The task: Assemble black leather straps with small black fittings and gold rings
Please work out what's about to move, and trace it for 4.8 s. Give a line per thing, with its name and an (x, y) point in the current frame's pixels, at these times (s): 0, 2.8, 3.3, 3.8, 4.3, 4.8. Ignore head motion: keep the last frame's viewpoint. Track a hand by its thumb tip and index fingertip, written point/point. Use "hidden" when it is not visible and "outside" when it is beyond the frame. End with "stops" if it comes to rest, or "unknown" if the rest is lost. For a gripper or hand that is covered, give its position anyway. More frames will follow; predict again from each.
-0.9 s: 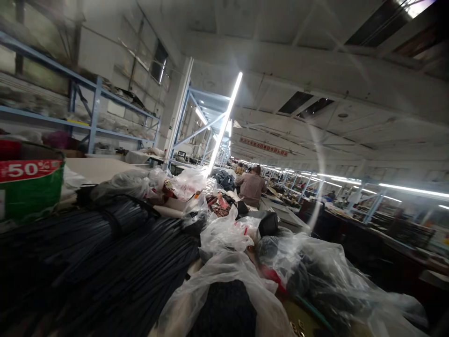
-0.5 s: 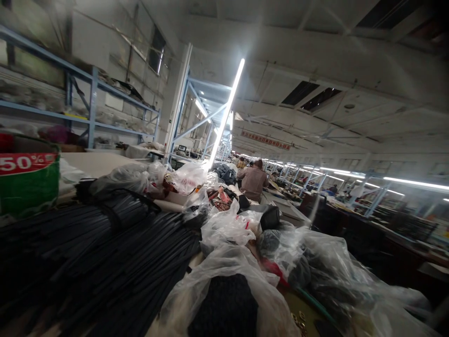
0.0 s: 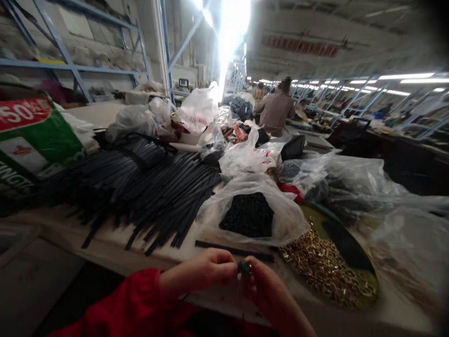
black leather strap with fittings: (243, 269) hidden (249, 274) (227, 250) (234, 248) (234, 248)
black leather strap: hidden hidden hidden (199, 193) (242, 254) (218, 266)
right hand: (252, 260)/(245, 273) (283, 146)/(250, 157) unknown

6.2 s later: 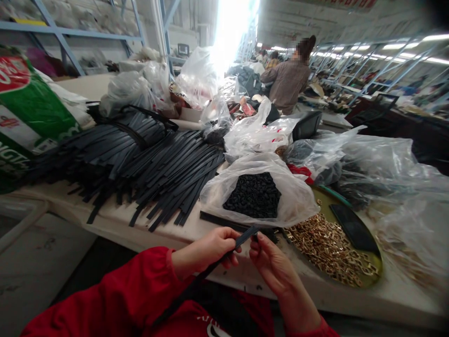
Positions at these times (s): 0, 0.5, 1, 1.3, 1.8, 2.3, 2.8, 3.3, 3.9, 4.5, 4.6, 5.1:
black leather strap: (209, 270) (240, 236) (243, 243) (243, 251) (242, 251) (248, 248) (256, 247) (256, 244) (269, 214) (267, 251) (262, 248) (256, 242)
small black fitting: (255, 238) (249, 235) (249, 242) (252, 251) (250, 252) (255, 246) hidden hidden hidden hidden hidden hidden
gold ring: hidden hidden hidden hidden hidden hidden hidden hidden (290, 219) (270, 251) (266, 258) (271, 251)
left hand: (237, 244)/(243, 244) (240, 238)/(240, 242) (246, 247)/(242, 255) (247, 253)/(243, 264) (247, 254)/(246, 264) (245, 253)/(241, 265) (250, 247)/(250, 249) (249, 246)/(249, 256) (268, 219)/(268, 227) (263, 255)/(259, 258) (261, 257)/(257, 260) (252, 247)/(249, 257)
right hand: (259, 235)/(258, 234) (253, 235)/(253, 234) (253, 245)/(249, 246) (256, 250)/(255, 246) (252, 253)/(252, 249) (255, 249)/(253, 244) (253, 253)/(253, 243) (291, 221)/(290, 220) (289, 217)/(291, 221) (271, 256)/(264, 267) (269, 266)/(264, 275) (275, 254)/(275, 246)

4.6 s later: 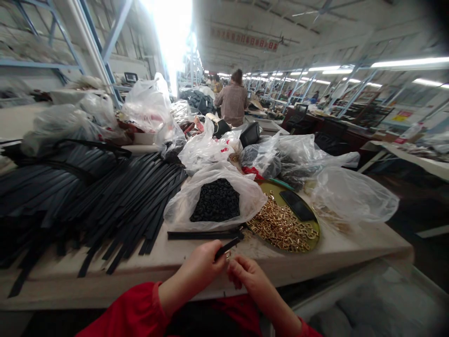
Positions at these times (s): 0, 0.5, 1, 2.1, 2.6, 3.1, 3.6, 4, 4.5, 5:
black leather strap: (226, 248) (219, 245) (217, 245) (220, 251) (217, 253) (220, 253) (216, 244) (213, 246) (195, 246) (199, 230)
gold ring: (229, 256) (233, 248) (224, 236) (211, 252) (209, 255) (211, 251) hidden hidden hidden hidden
left hand: (226, 256)/(224, 261) (215, 250)/(215, 261) (214, 248)/(214, 259) (216, 258)/(211, 267) (210, 257)/(206, 267) (215, 256)/(208, 263) (215, 246)/(215, 252) (214, 248)/(212, 254) (203, 243)/(202, 247) (201, 230)/(201, 235)
right hand: (230, 261)/(231, 272) (234, 249)/(236, 243) (225, 238)/(227, 234) (216, 255)/(217, 256) (212, 259)/(213, 259) (215, 256)/(216, 258) (254, 235)/(251, 237) (254, 236)/(250, 240) (257, 208)/(257, 206) (227, 201)/(226, 201)

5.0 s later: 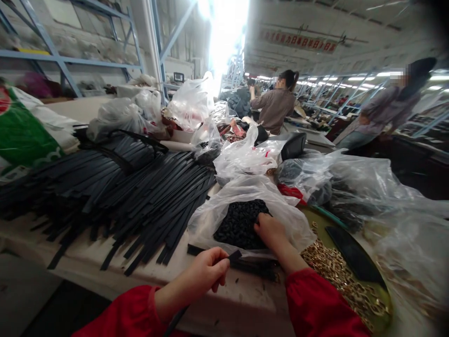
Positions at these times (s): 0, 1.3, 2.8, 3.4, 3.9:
black leather strap: (228, 260) (232, 277) (233, 310) (229, 322) (227, 307)
small black fitting: hidden (241, 275) (240, 312) (235, 325) (233, 308)
left hand: (230, 262)/(229, 268) (236, 280)/(235, 291) (237, 326)/(245, 316) (236, 334)/(242, 328) (231, 313)/(222, 335)
right hand: (259, 224)/(258, 224) (246, 276)/(247, 270) (245, 302)/(247, 300) (241, 318)/(240, 322) (240, 307)/(239, 311)

